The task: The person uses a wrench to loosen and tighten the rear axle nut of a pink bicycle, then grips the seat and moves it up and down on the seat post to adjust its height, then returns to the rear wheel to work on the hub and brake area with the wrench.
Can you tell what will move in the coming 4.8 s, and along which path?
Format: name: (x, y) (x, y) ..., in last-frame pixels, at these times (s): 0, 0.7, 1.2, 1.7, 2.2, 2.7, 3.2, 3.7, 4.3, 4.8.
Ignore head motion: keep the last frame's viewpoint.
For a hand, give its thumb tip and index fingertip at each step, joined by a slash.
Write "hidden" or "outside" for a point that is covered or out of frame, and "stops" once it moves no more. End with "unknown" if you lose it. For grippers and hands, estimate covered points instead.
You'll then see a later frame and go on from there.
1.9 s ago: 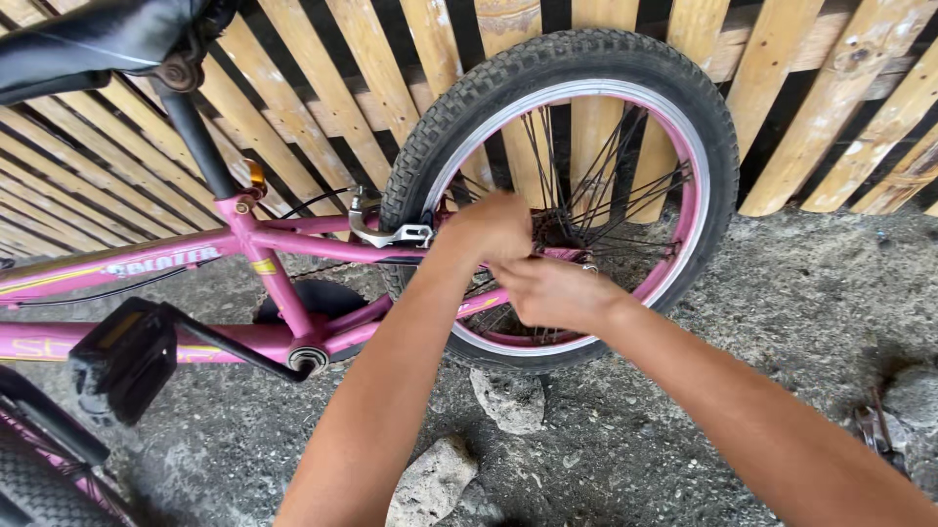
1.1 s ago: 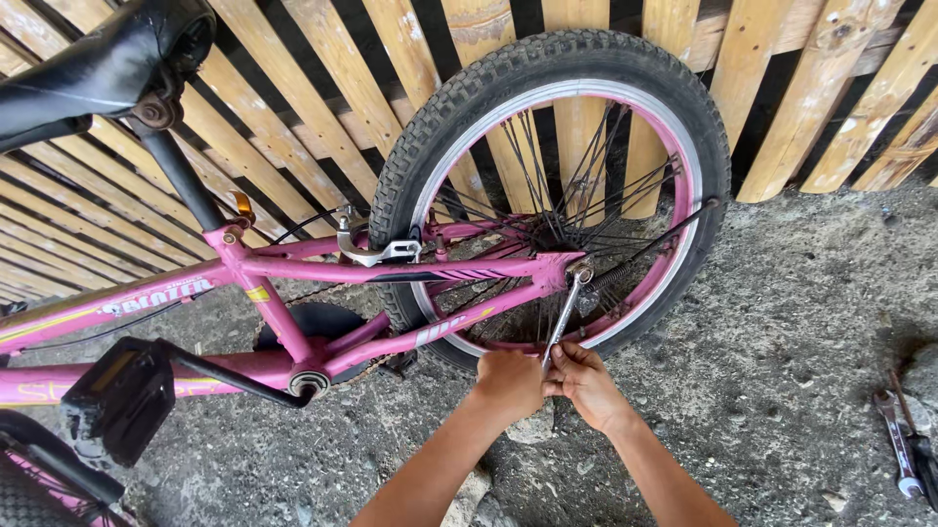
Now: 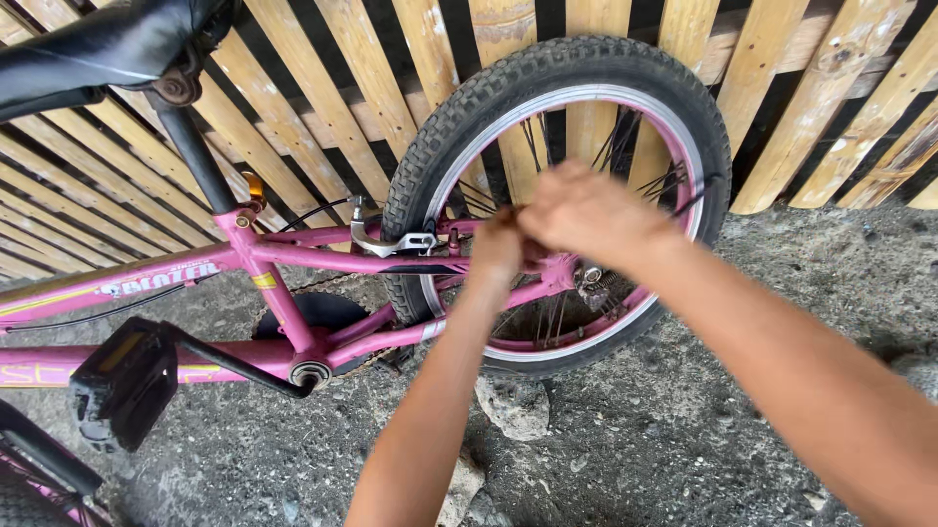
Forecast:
silver combination wrench: hidden (540, 295) (594, 318) (625, 253) outside (678, 459) (646, 308) (627, 288) (630, 297) (607, 254)
black metal kickstand: (677, 209) (677, 209) (677, 209) (556, 247) (570, 264) (584, 279) (596, 293) (603, 304) (608, 310) (605, 300)
left hand: (518, 217)/(537, 214) (481, 300)/(512, 333) (519, 255)/(503, 265) (542, 268)/(546, 235) (532, 331)/(540, 285) (565, 350)/(566, 312) (585, 290)/(588, 280) (613, 258)/(615, 260) (564, 279)/(576, 253) (557, 257)/(581, 234)
right hand: (567, 223)/(555, 217) (550, 315)/(510, 313) (593, 345)/(587, 351) (634, 244)/(647, 219) (680, 490)/(697, 447) (668, 454)/(678, 426) (613, 276)/(614, 268) (630, 303)/(628, 292) (643, 307)/(641, 298) (653, 226)/(652, 230)

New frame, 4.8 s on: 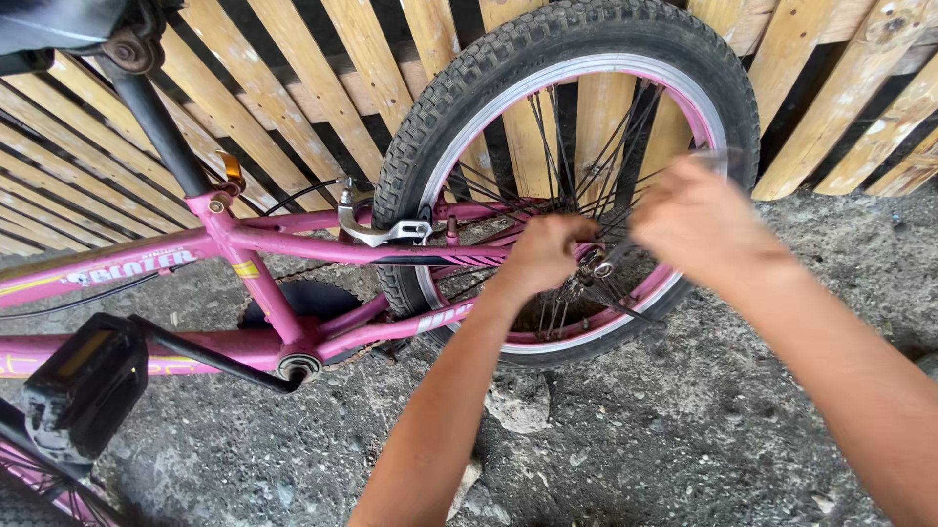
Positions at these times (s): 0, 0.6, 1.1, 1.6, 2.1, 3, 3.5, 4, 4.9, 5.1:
silver combination wrench: (623, 249) (575, 201) (574, 226) (544, 248) (560, 325) (574, 317) (595, 312) (653, 279) (603, 258) (617, 274)
black metal kickstand: (619, 299) (614, 302) (622, 304) (616, 303) (652, 266) (557, 312) (554, 327) (554, 321) (554, 319) (552, 359)
left hand: (566, 250)/(594, 225) (582, 278)/(569, 207) (580, 256)/(581, 251) (455, 233)/(463, 219) (587, 265)/(587, 245) (545, 276)/(557, 256) (554, 264)/(570, 242) (556, 262)/(572, 241) (558, 261)/(572, 241) (567, 264)/(576, 241)
right hand: (675, 219)/(674, 224) (591, 244)/(593, 234) (571, 194)/(561, 207) (543, 227)/(546, 215) (542, 341)/(538, 316) (566, 323)/(560, 319) (584, 355)/(567, 342) (751, 296)/(693, 273) (653, 227)/(649, 212) (608, 289)/(616, 280)

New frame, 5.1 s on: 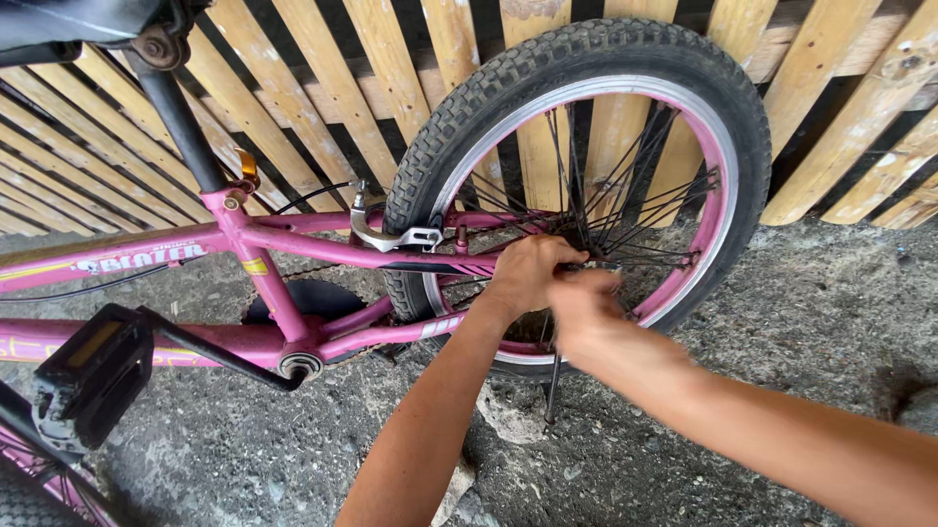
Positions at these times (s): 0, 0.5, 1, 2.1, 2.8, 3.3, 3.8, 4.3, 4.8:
silver combination wrench: (624, 292) (642, 316) hidden (663, 266) (652, 302) (646, 321) (647, 316) (651, 265) (671, 316)
black metal kickstand: (555, 375) (558, 339) stops
right hand: (616, 309)/(625, 301) (667, 343)/(661, 351) (634, 250)/(630, 218) (727, 262)/(736, 253) (652, 300)/(644, 284) (669, 338)/(665, 331) (678, 345)/(672, 338) (711, 243)/(705, 247) (730, 325)/(732, 315)

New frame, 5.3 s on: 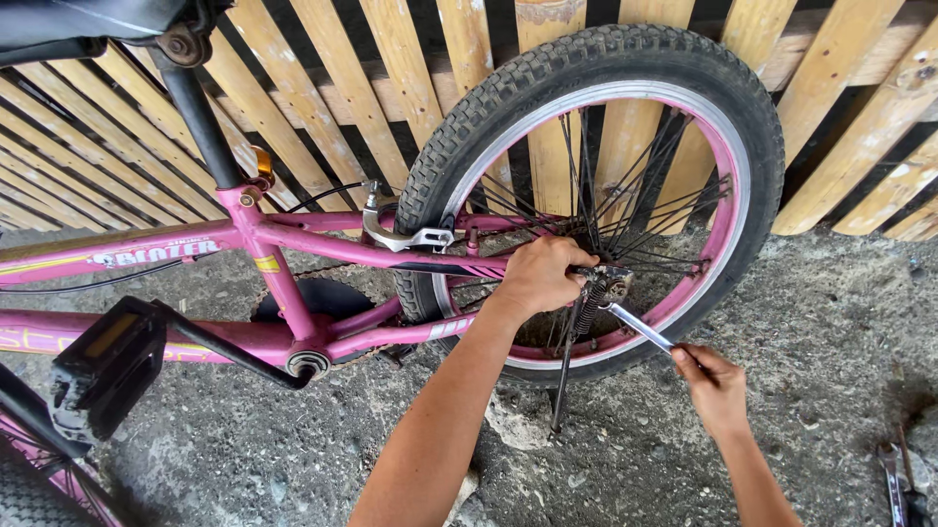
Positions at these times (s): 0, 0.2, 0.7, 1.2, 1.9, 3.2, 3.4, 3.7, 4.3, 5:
silver combination wrench: (648, 332) (665, 347) (659, 314) (658, 320) (658, 329) (665, 329) (665, 315) (683, 294) (643, 278) (696, 372)
black metal kickstand: (569, 344) (568, 347) (566, 346) (565, 367) (567, 345) stops
left hand: (581, 281)/(596, 263) (581, 283)/(598, 265) (579, 283)/(602, 266) (583, 289)/(577, 274) (579, 286)/(600, 268) (580, 284)/(601, 267) (579, 285)/(601, 268) (582, 284)/(604, 268) stops
right hand: (680, 352)/(678, 345) (699, 376)/(699, 368) (687, 337)/(684, 331) (625, 313)/(631, 293) (685, 343)/(682, 336) (697, 358)/(697, 351) (692, 329)/(688, 324) (753, 293)/(758, 292) (703, 266)/(688, 254) (716, 402)/(709, 403)

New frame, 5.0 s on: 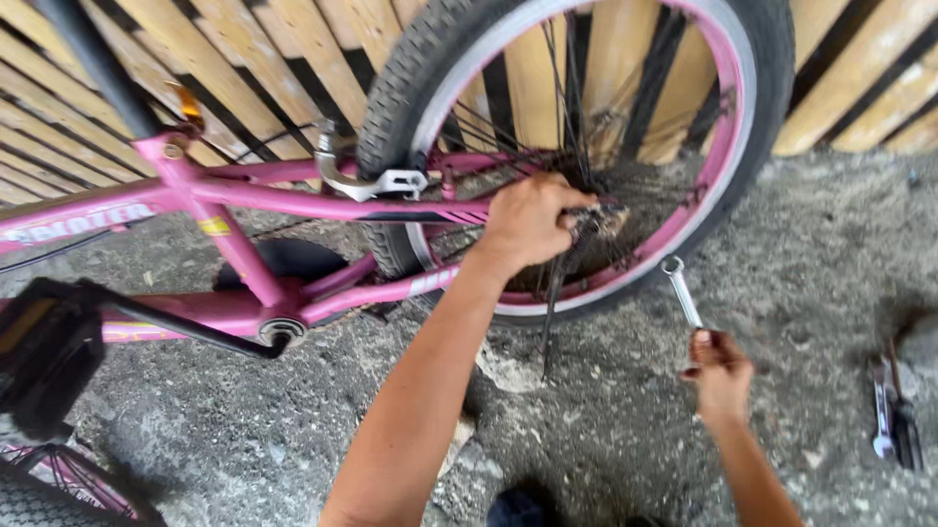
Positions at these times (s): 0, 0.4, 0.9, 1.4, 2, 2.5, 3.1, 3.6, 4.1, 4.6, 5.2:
silver combination wrench: (686, 302) (827, 431) (730, 333) (595, 332) (648, 322) (650, 167) (641, 159) (642, 162) (659, 319) hidden hidden
black metal kickstand: (555, 287) (576, 300) (564, 292) (559, 292) (567, 278) (576, 266) (572, 339) (577, 424) (567, 373) (567, 373) hidden
black bicycle seat with post: (88, 51) (88, 51) (88, 51) (88, 51) (88, 51) (88, 51) (88, 51) (88, 51) (88, 51) (88, 51) outside
orange quick-release clamp lever: (188, 105) (188, 105) (188, 105) (188, 105) (188, 105) (188, 105) (188, 105) (188, 105) (188, 105) (188, 105) (237, 85)
pink bicycle: (214, 225) (214, 225) (214, 225) (214, 225) (214, 225) (214, 225) (224, 214) (224, 215) (231, 200) (258, 226) (246, 203)
left hand: (568, 225)/(595, 206) (551, 238)/(583, 214) (562, 224)/(582, 208) (563, 224)/(586, 207) (570, 220)/(577, 207) (573, 219)/(571, 200) (572, 286)/(570, 281) (590, 358)/(604, 313) (471, 214)/(468, 177) (170, 84)/(123, 21) outside
right hand: (706, 329)/(699, 330) (848, 477)/(853, 480) (708, 365)/(706, 371) (558, 349)/(572, 342) (640, 345)/(645, 332) (624, 214)/(631, 210) (636, 207)/(630, 198) (651, 210)/(647, 211) (646, 324)/(656, 330) (537, 160)/(534, 149) (255, 66)/(261, 72)

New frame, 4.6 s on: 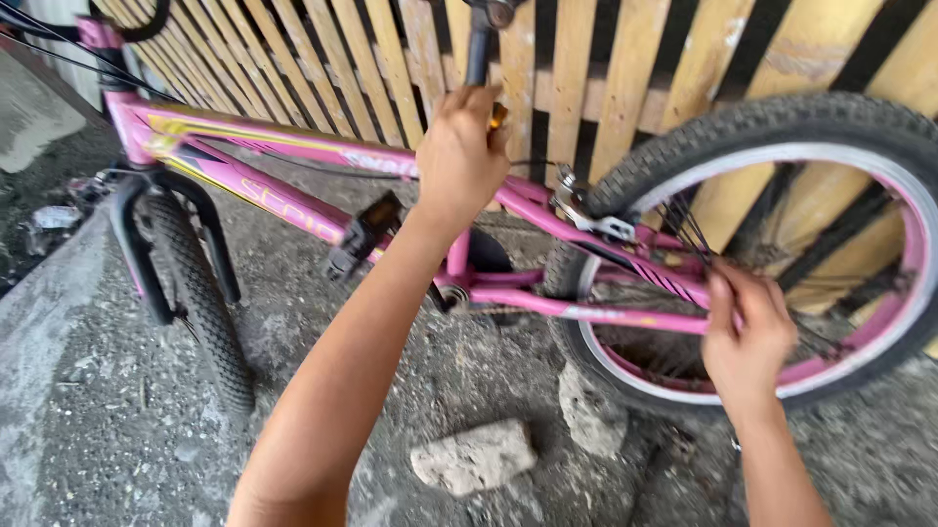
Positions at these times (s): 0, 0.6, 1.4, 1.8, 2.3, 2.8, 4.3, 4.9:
black bicycle seat with post: (487, 22) outside outside outside outside outside outside outside
orange quick-release clamp lever: (498, 116) (511, 138) (528, 171) hidden hidden hidden hidden hidden
pink bicycle: (462, 234) (472, 216) (461, 204) stops
left hand: (495, 129)/(497, 87) (551, 14)/outside (563, 28)/outside (534, 3)/outside outside outside outside outside
right hand: (721, 285)/(722, 275) (521, 128)/(519, 132) (510, 162)/(504, 176) outside outside outside outside outside

